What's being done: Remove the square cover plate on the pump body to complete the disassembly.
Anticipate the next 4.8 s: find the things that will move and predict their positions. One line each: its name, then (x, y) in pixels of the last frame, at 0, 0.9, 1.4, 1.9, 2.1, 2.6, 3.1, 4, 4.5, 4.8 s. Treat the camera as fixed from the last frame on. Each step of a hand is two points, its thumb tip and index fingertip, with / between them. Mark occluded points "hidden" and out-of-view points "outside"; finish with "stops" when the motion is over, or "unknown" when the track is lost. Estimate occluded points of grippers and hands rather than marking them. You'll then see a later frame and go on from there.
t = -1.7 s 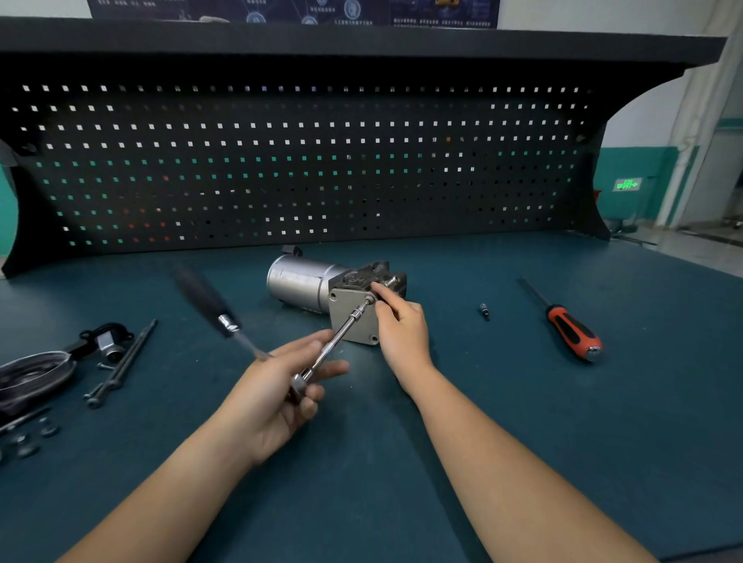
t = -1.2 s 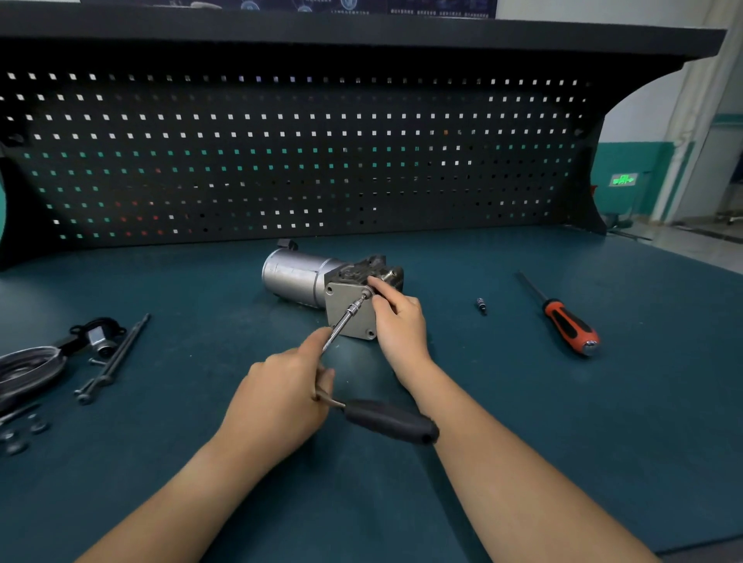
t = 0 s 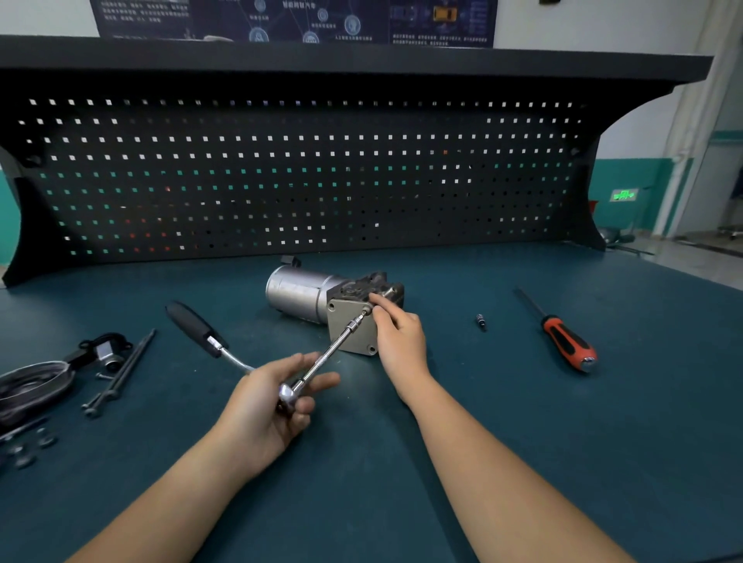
ratchet wrench with black handle and extension: (269, 378) (293, 377) (275, 383) (294, 389) (280, 382) (278, 377) (321, 410) (322, 366) (273, 366) (331, 382)
left hand: (306, 357)/(322, 354) (325, 377)/(346, 343) (305, 370)/(319, 359) (289, 361)/(307, 330) (316, 361)/(327, 358) (302, 347)/(323, 354) (313, 371)/(320, 334) (333, 358)/(344, 326) (313, 343)/(317, 344) (338, 364)/(347, 351)
right hand: (377, 307)/(365, 292) (368, 321)/(382, 291) (363, 322)/(382, 296) (363, 322)/(382, 296) (363, 321)/(382, 296) (360, 318)/(349, 342) (349, 320)/(342, 328) (348, 315)/(337, 324) (349, 319)/(338, 321) (352, 316)/(342, 321)

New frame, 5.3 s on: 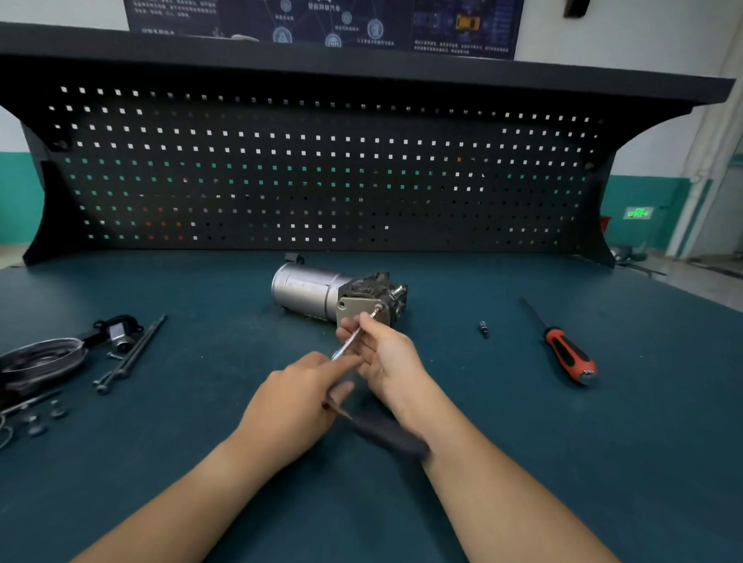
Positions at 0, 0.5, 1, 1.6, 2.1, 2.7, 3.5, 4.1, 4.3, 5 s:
ratchet wrench with black handle and extension: (346, 411) (291, 361) (353, 396) (305, 337) (271, 353) (315, 346) (259, 337) (244, 330) (242, 322) (206, 323)
small cover plate bolt: (378, 309) (382, 307) (385, 305) (396, 300) (365, 309) (371, 309) (361, 310) (355, 317) (353, 320) (346, 329)
left hand: (345, 380)/(362, 354) (334, 340)/(352, 334) (355, 370)/(364, 332) (341, 322)/(359, 325) (313, 336)/(328, 342) (305, 343)/(321, 327) (290, 322)/(302, 320) (283, 318)/(291, 324) (277, 311)/(287, 316) (243, 322)/(263, 314)
right hand: (355, 317)/(348, 320) (364, 317)/(350, 316) (367, 316)/(357, 315) (396, 322)/(392, 286) (363, 311)/(364, 296) (380, 313)/(381, 300) (362, 320)/(368, 294) (337, 326)/(346, 309) (343, 325)/(346, 300) (351, 346)/(347, 319)

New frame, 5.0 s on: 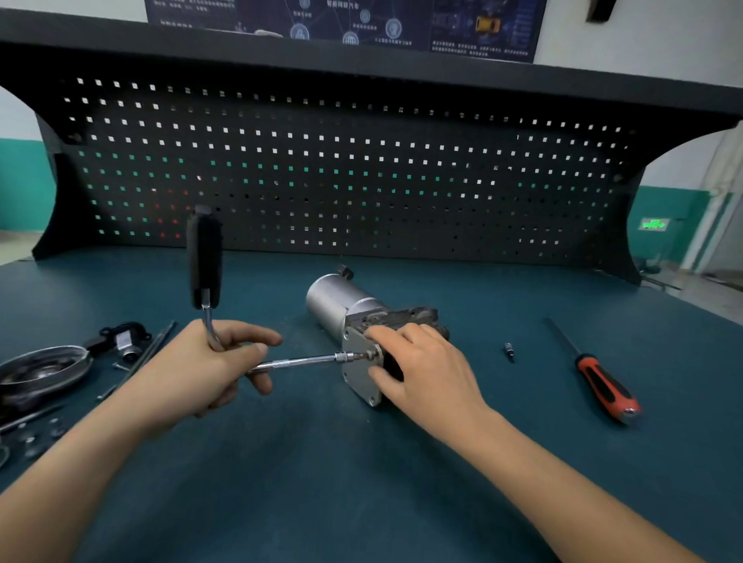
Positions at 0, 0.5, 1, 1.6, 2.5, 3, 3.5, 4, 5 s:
ratchet wrench with black handle and extension: (221, 344) (225, 344) (214, 342) (176, 337) (183, 335) (177, 321) (162, 325) (177, 323) (167, 315)
left hand: (259, 343)/(281, 335) (269, 349)/(289, 343) (251, 346)/(272, 338) (221, 341)/(241, 339) (172, 283)/(207, 326) (181, 290)/(200, 333) (173, 303)/(206, 334) (188, 301)/(196, 347) (172, 296)/(192, 339)
right hand: (373, 371)/(369, 341) (332, 377)/(330, 352) (353, 382)/(358, 309) (300, 367)/(298, 350) (292, 365)/(300, 364) (294, 373)/(297, 359) (301, 359)/(296, 357) stops

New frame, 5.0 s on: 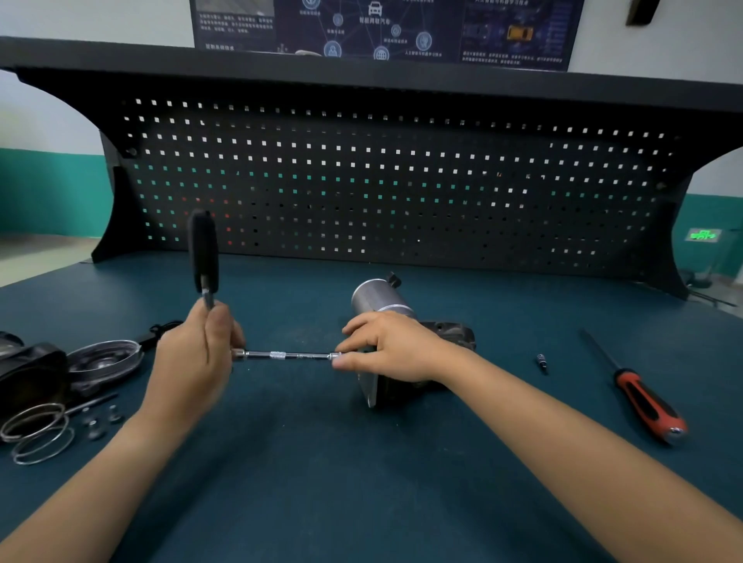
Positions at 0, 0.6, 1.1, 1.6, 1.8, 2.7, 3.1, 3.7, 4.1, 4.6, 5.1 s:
ratchet wrench with black handle and extension: (214, 313) (218, 320) (219, 319) (206, 315) (220, 326) (221, 324) (208, 312) (219, 328) (222, 334) (216, 309) (209, 313)
left hand: (220, 296)/(234, 337) (228, 300)/(234, 351) (230, 305)/(233, 349) (215, 307)/(235, 337) (231, 311)/(233, 353) (227, 306)/(237, 343) (219, 304)/(241, 325) (221, 304)/(251, 318) (229, 317)/(246, 342) (225, 296)/(252, 329) (222, 304)/(261, 318)
right hand: (329, 359)/(327, 362) (329, 364)/(327, 362) (330, 368)/(326, 359) (331, 344)/(336, 367) (328, 365)/(328, 362) (326, 365)/(339, 375) (327, 373)/(327, 361) (333, 358)/(328, 354) (329, 367)/(326, 366) (329, 370)/(326, 358) (329, 355)/(334, 370)

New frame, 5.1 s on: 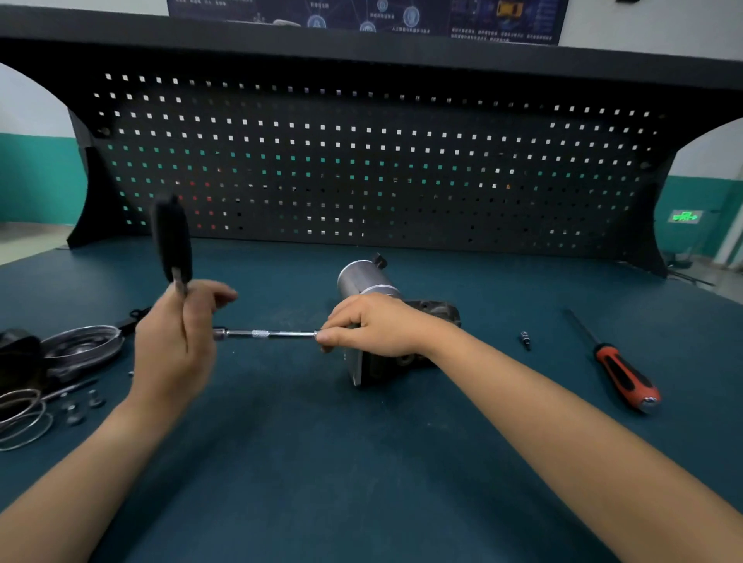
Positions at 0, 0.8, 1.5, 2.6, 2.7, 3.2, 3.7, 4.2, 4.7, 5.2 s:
ratchet wrench with black handle and extension: (186, 293) (196, 306) (191, 291) (204, 310) (191, 294) (193, 292) (220, 310) (187, 292) (208, 326) (197, 293)
left hand: (200, 283)/(242, 298) (204, 282)/(241, 294) (202, 275)/(241, 283) (210, 295)/(231, 319) (200, 277)/(230, 296) (197, 280)/(227, 297) (219, 298)/(250, 295) (202, 280)/(235, 294) (217, 312)/(236, 331) (205, 279)/(234, 289)
right hand: (314, 335)/(319, 350) (320, 338)/(317, 337) (316, 337)/(319, 341) (316, 346)/(317, 344) (315, 340)/(318, 344) (316, 355)/(311, 334) (318, 342)/(318, 341) (316, 336)/(321, 346) (316, 345)/(316, 346) (317, 345)/(313, 334)

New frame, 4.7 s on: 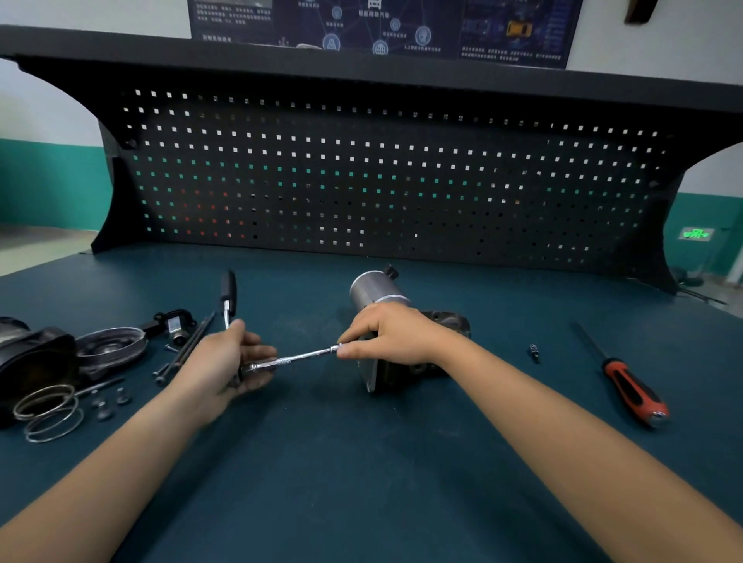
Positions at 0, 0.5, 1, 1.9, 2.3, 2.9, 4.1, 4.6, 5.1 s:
ratchet wrench with black handle and extension: (230, 330) (225, 297) (217, 302) (218, 310) (217, 318) (204, 309) (216, 272) (515, 359) (606, 319)
square grey metal cover plate: (368, 370) (368, 370) (368, 370) (368, 370) (368, 370) (357, 354) (306, 393) (341, 399) (341, 399)
small cover plate bolt: hidden hidden hidden hidden (359, 345) (349, 350) (326, 324) (435, 281) (509, 252)
left hand: (238, 317)/(256, 335) (232, 285)/(259, 295) (225, 287)/(260, 298) (235, 283)/(261, 312) (226, 296)/(241, 323) (216, 289)/(229, 316) (220, 270)/(242, 277) (512, 360)/(464, 331) (438, 320)/(437, 285)
right hand: (332, 351)/(332, 352) (333, 350)/(329, 340) (332, 344)/(334, 350) (332, 338)/(336, 352) (357, 288)/(345, 318) (357, 367)/(357, 339) (329, 398)/(311, 384) (478, 355)/(493, 310) (600, 342)/(578, 350)

